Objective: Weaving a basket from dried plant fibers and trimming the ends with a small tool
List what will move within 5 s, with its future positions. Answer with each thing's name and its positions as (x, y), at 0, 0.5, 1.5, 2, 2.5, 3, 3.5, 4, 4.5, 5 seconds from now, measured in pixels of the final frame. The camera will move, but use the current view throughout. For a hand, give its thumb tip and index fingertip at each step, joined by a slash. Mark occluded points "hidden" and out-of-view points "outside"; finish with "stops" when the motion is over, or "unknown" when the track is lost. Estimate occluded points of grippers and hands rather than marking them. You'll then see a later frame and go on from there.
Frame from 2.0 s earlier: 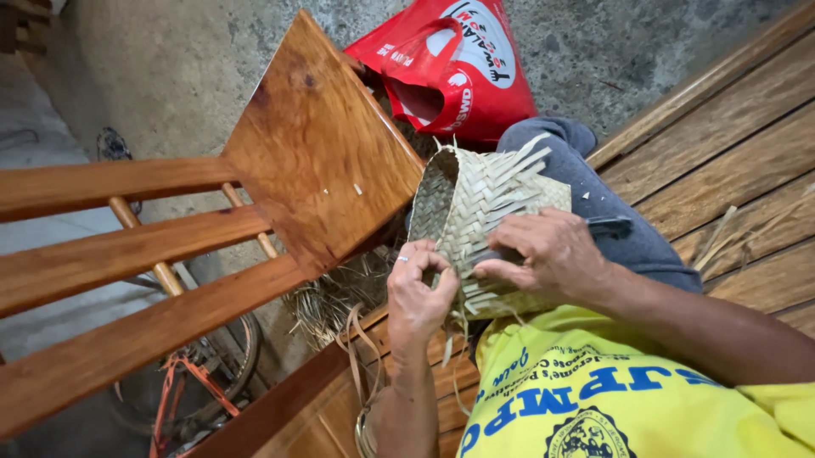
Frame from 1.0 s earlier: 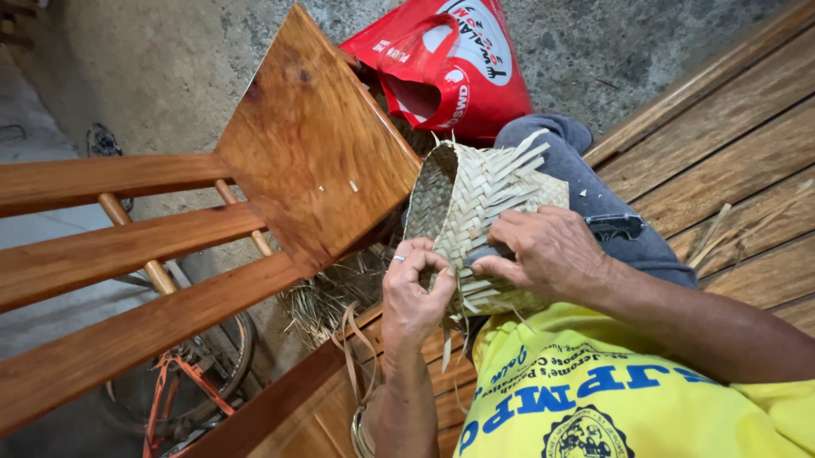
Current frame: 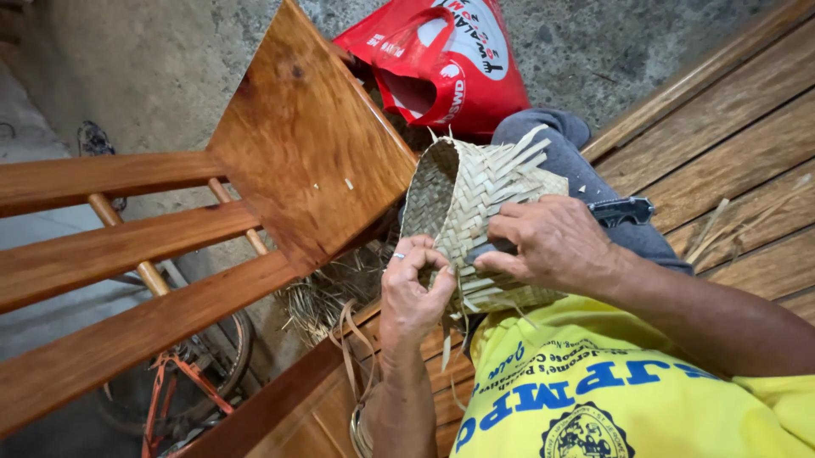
black-handled knife: (560, 229) (561, 230) (542, 237) stops
right hand: (478, 261)/(505, 243) (482, 264)/(509, 246) (466, 267)/(491, 249) stops

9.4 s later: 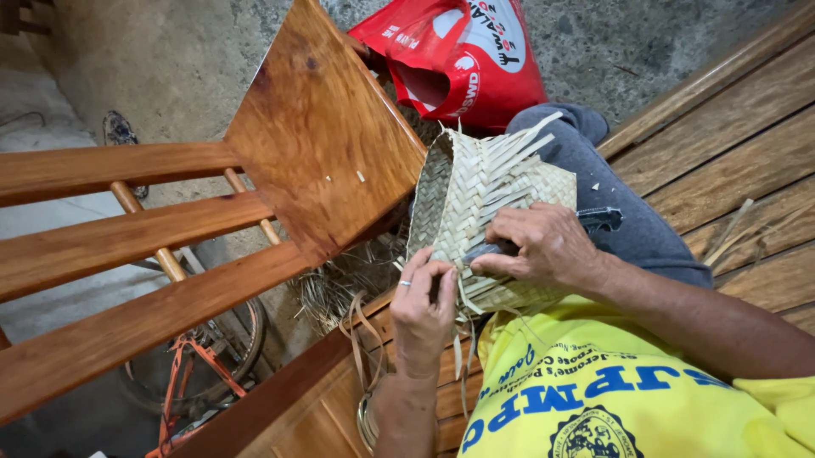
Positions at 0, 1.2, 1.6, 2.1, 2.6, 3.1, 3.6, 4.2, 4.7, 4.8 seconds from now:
woven fiber basket: (486, 216) (487, 221) (476, 222) (501, 204) (487, 180) (489, 173) (485, 174) (513, 202) stops
black-handled knife: (544, 235) (551, 230) (586, 223) (588, 266) (594, 238) (587, 226) (582, 235) (598, 269) (587, 269) (586, 267)
left hand: (455, 270)/(450, 269) (450, 259)/(452, 281) (444, 255)/(448, 266) (507, 255)/(515, 237) (502, 226)/(503, 200) (498, 214)/(505, 196) (493, 223)/(500, 201) (526, 261)/(537, 252) (515, 257)/(513, 239) (523, 255)/(523, 239)
right hand: (472, 262)/(494, 246) (480, 261)/(500, 245) (507, 237)/(523, 218) (544, 268)/(554, 257) (547, 242)/(563, 228) (545, 243)/(562, 220) (545, 249)/(558, 225) (555, 260)/(563, 256) (551, 262)/(552, 253) (544, 271)/(553, 250)

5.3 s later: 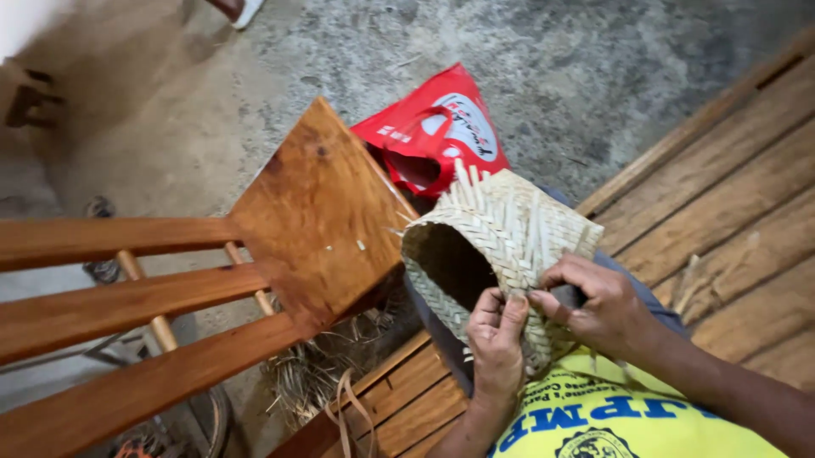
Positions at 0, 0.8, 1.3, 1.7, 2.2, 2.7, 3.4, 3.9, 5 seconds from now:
woven fiber basket: (497, 261) (502, 257) (490, 271) (485, 276) (482, 281) (483, 282) (465, 293) (463, 300) (474, 301)
black-handled knife: (569, 296) (564, 324) (543, 327) (509, 306) (528, 329) (527, 330) (531, 286) (520, 267) (520, 248)
left hand: (520, 302)/(524, 301) (510, 311)/(466, 277) (474, 318)/(476, 304) (479, 323)/(473, 308) (477, 324)/(480, 301) (463, 327)/(452, 317) (460, 330)/(455, 324) (464, 331)/(458, 328) (471, 327)/(468, 324)
right hand: (540, 302)/(548, 295) (533, 315)/(532, 309) (508, 344)/(501, 322) (480, 319)/(486, 307) (500, 346)/(500, 328) (494, 335)/(499, 328) (503, 293)/(499, 270) (468, 312)/(472, 305) (473, 311)/(489, 302)

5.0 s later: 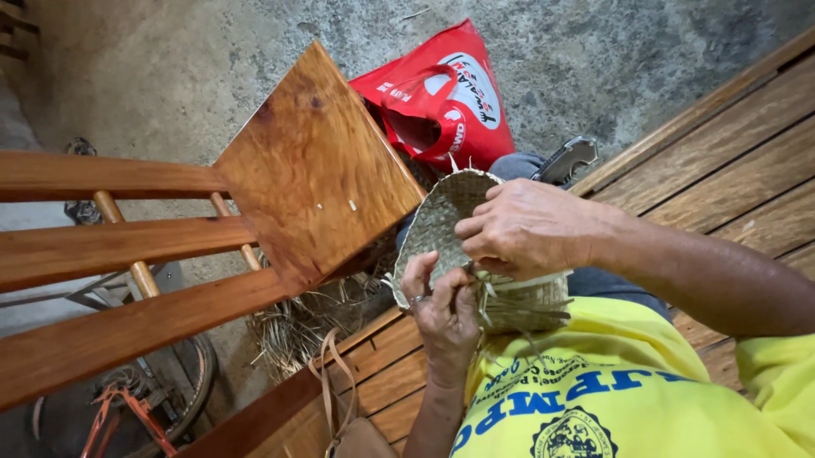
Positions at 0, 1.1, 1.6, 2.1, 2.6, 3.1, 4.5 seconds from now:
woven fiber basket: (480, 254) (485, 236) (486, 232) (488, 228) (488, 226) (495, 228) (497, 229)
black-handled knife: (535, 201) (533, 262) (535, 260) (531, 254) (526, 252) (591, 236) (563, 247)
left hand: (475, 281)/(472, 279) (475, 278)/(477, 265) (473, 272)/(476, 268) (474, 267)/(466, 260) (471, 260)/(468, 257) (466, 262)/(461, 260) (459, 270)/(456, 269)
right hand: (479, 265)/(497, 255) (490, 287)/(498, 268) (490, 280)/(486, 269) (484, 270)/(488, 259) (495, 275)/(485, 254) (501, 258)/(517, 247) (494, 261)/(512, 253)

